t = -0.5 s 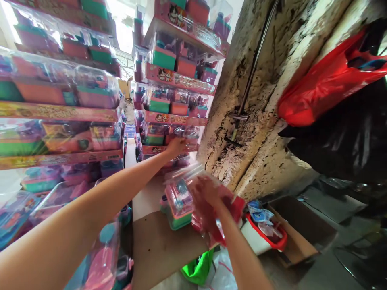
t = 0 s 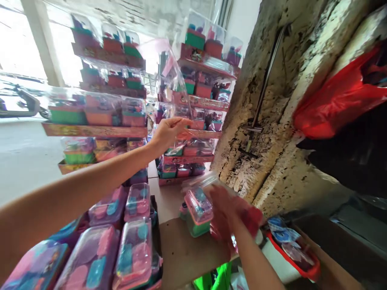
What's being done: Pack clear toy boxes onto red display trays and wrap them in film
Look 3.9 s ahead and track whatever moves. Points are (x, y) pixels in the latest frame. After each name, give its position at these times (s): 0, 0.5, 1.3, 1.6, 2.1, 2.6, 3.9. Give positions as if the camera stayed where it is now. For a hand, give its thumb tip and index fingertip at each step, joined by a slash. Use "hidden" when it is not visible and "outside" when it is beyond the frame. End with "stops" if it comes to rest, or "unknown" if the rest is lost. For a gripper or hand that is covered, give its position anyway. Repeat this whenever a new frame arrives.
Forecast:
clear plastic film bag with red strip: (175, 101) (148, 276) hidden hidden hidden hidden hidden
left hand: (186, 121)/(192, 124) (88, 270)/(115, 268) unknown

